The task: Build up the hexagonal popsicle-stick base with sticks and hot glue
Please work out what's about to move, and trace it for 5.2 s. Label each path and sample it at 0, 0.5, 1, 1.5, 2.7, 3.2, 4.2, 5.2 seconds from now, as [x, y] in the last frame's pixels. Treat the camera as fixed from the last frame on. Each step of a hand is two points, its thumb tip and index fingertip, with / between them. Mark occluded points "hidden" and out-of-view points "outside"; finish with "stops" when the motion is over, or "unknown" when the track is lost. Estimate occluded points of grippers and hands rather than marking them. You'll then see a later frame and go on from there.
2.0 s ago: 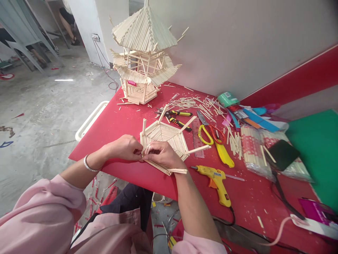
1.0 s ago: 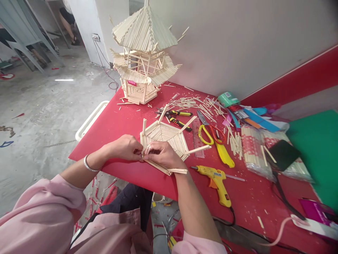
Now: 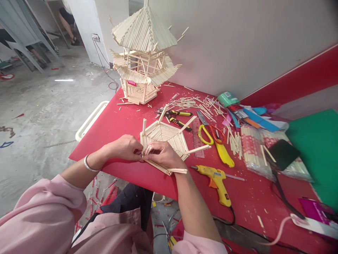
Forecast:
left hand: [143, 157]/[134, 156] [137, 150]/[132, 152] [152, 115]/[146, 120] [158, 114]/[150, 118] [156, 117]/[150, 119] [156, 117]/[149, 120] [153, 121]/[148, 125] [153, 121]/[149, 125]

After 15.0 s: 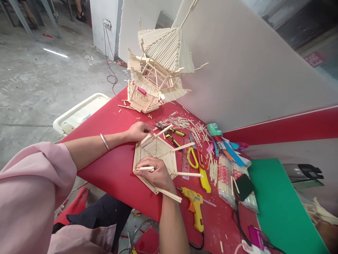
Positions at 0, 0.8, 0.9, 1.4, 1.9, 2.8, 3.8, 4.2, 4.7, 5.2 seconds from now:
right hand: [134, 173]/[136, 171] [134, 173]/[136, 171] [134, 173]/[136, 171] [134, 173]/[136, 171] [134, 173]/[136, 171] [134, 172]/[136, 171] [135, 177]/[136, 169] [152, 169]/[140, 166] [180, 168]/[167, 156] [183, 164]/[187, 167]

